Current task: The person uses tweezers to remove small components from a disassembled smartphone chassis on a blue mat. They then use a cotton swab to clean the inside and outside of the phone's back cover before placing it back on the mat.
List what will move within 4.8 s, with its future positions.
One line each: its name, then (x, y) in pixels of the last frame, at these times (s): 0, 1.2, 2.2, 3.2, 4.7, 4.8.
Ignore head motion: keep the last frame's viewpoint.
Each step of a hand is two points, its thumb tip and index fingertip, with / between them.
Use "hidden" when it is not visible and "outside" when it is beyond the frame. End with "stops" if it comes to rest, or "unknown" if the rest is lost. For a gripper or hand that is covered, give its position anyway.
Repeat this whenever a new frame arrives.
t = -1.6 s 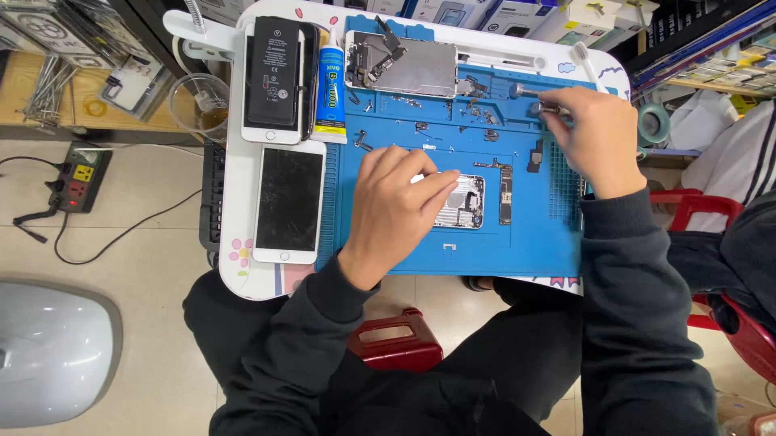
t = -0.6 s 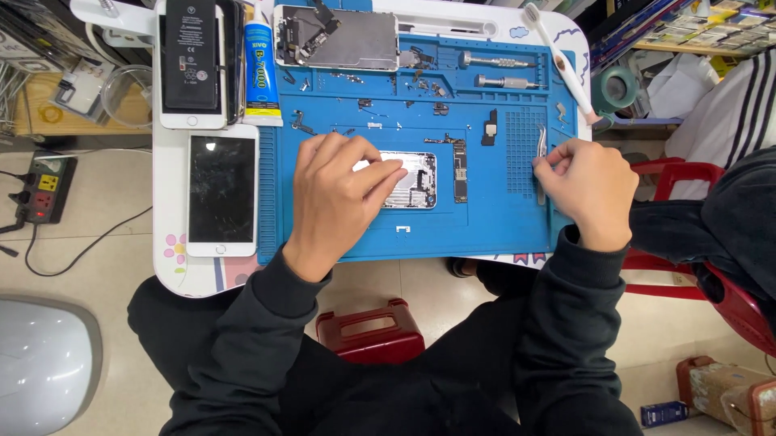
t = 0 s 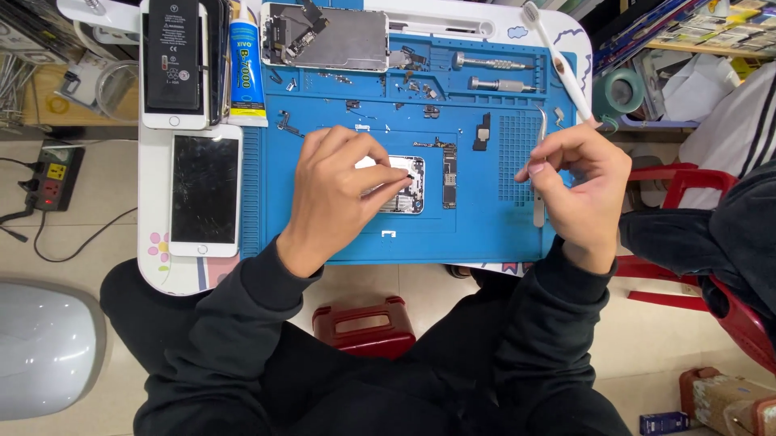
curved metal tweezers: (540, 170) (446, 172) (437, 174) (439, 166) stops
left hand: (402, 174)/(402, 179) (376, 174)/(371, 178) (377, 170)/(371, 179) stops
right hand: (530, 158)/(531, 156) (435, 170)/(426, 169) (427, 172)/(421, 173) (435, 162)/(424, 167) stops

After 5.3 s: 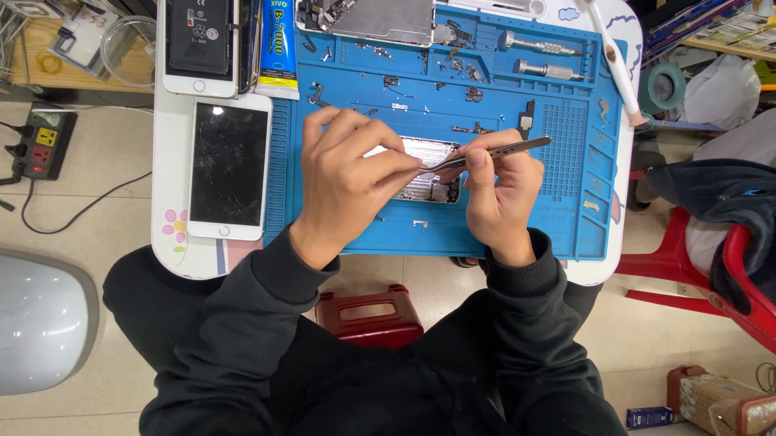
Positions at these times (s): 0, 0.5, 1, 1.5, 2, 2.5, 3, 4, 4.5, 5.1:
curved metal tweezers: (487, 154) (518, 134) (491, 125) (506, 127) (494, 178) (496, 180) (492, 174) (505, 162) (501, 163) (495, 163)
black flex cable: hidden (445, 171) (445, 171) (445, 171) (445, 171) (445, 171) (445, 171) (437, 170) (434, 170) (425, 158)
left hand: (420, 152)/(414, 166) (412, 154)/(406, 153) (414, 179)/(411, 173) (414, 181)/(411, 176) (417, 180)/(414, 176) (426, 183)/(422, 174) (429, 187)/(434, 175) (430, 184)/(449, 170) (430, 177)/(429, 169) (436, 184)/(436, 174)
right hand: (481, 148)/(463, 155) (503, 124)/(486, 130) (484, 115)/(472, 116) (499, 117)/(484, 119) (475, 173)/(473, 176) (480, 180)/(477, 181) (477, 175)/(472, 174) (482, 160)/(480, 166) (477, 161)/(476, 163) (469, 159)/(467, 164)

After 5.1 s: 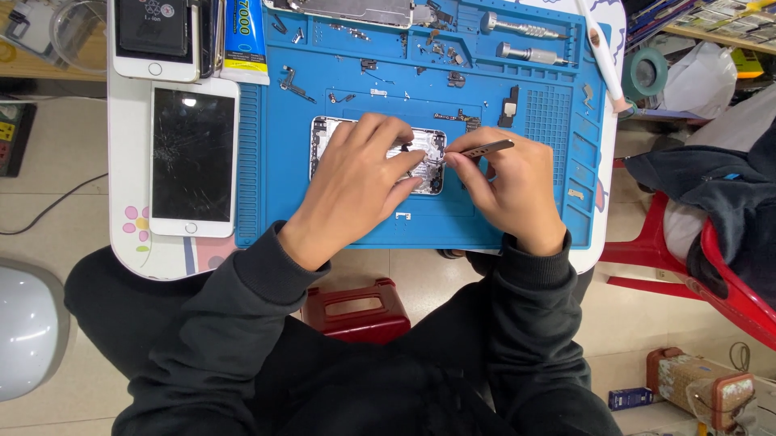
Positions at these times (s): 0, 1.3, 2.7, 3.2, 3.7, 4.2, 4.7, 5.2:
curved metal tweezers: (478, 151) (476, 141) (500, 155) (494, 166) (451, 222) (450, 220) (490, 203) (475, 211)
black flex cable: (406, 148) (409, 148) (414, 158) (416, 162) (420, 165) (418, 168) (414, 160) (414, 160)
left hand: (418, 175)/(418, 164) (418, 174)/(415, 165) (412, 163)/(416, 157) (405, 154)/(414, 151) (409, 156)/(419, 155) (409, 158)/(420, 157) (402, 212)/(398, 220) (394, 227)/(373, 240)
right hand: (452, 148)/(449, 153) (448, 138)/(449, 144) (481, 152)/(474, 151) (455, 166)/(454, 169) (428, 224)/(422, 228) (425, 223)/(423, 228) (461, 203)/(463, 202) (449, 205)/(449, 209)

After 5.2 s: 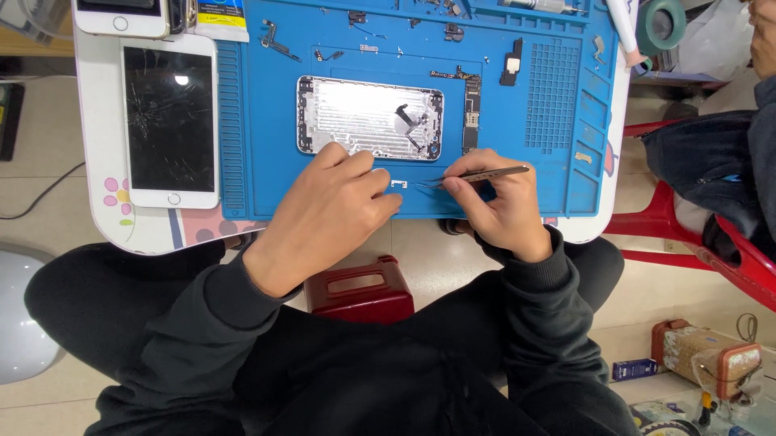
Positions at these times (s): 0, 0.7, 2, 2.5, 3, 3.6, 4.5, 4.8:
curved metal tweezers: (475, 176) (468, 177) (449, 187) stops
left hand: (389, 196)/(367, 210) (388, 166)/(366, 184) (381, 179)/(386, 184) (380, 173)/(373, 190) (381, 169)/(376, 183) (388, 169)/(385, 182) (376, 179)/(353, 208) (378, 179)/(350, 208)
right hand: (447, 171)/(447, 175) (440, 178)/(439, 178) (418, 193)/(418, 188) stops

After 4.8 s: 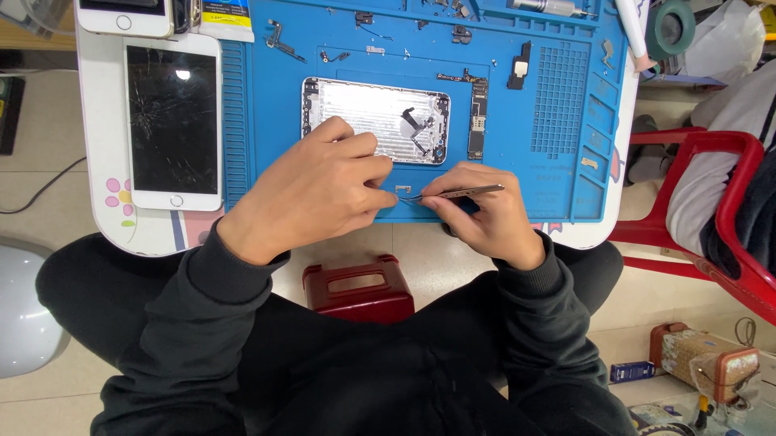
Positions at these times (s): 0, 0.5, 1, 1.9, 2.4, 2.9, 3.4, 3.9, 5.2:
curved metal tweezers: (453, 193) (454, 193) (455, 193) (457, 193) (480, 193) (478, 194) (477, 201) (465, 207) (468, 203)
left hand: (384, 183)/(356, 212) (384, 183)/(361, 210) (382, 182)/(351, 210) (383, 186)/(359, 196) (376, 190)/(360, 192) (388, 169)/(350, 193) (394, 137)/(373, 149) (361, 93)/(352, 104) (362, 92)/(355, 106)
right hand: (424, 198)/(422, 195) (424, 198)/(422, 194) (424, 198)/(422, 195) (426, 200)/(425, 193) (453, 193)/(452, 189) (449, 197)/(448, 193) (447, 203)/(447, 199) (434, 212)/(436, 206) (439, 205)/(439, 201)

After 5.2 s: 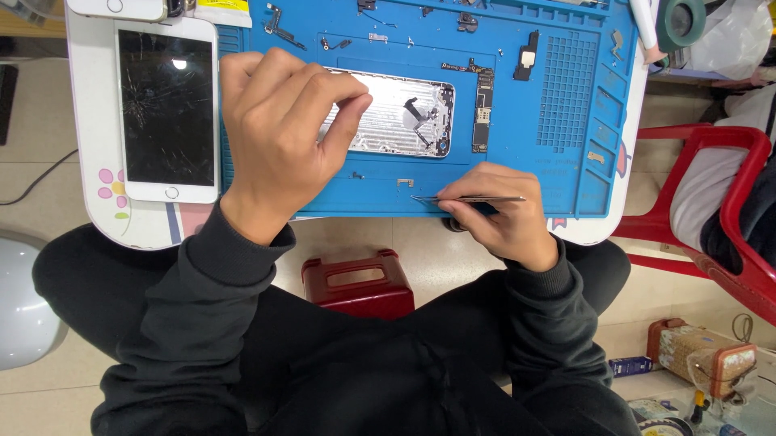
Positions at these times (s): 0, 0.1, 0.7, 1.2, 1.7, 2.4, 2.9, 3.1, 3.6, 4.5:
right hand: (441, 201)/(441, 196) (439, 201)/(441, 197) (453, 192)/(451, 190) (451, 197)/(450, 193) (452, 195)/(451, 192) (450, 198)/(452, 193) (447, 199)/(447, 197) (449, 199)/(450, 198) (449, 203)/(449, 201) (454, 203)/(454, 204)

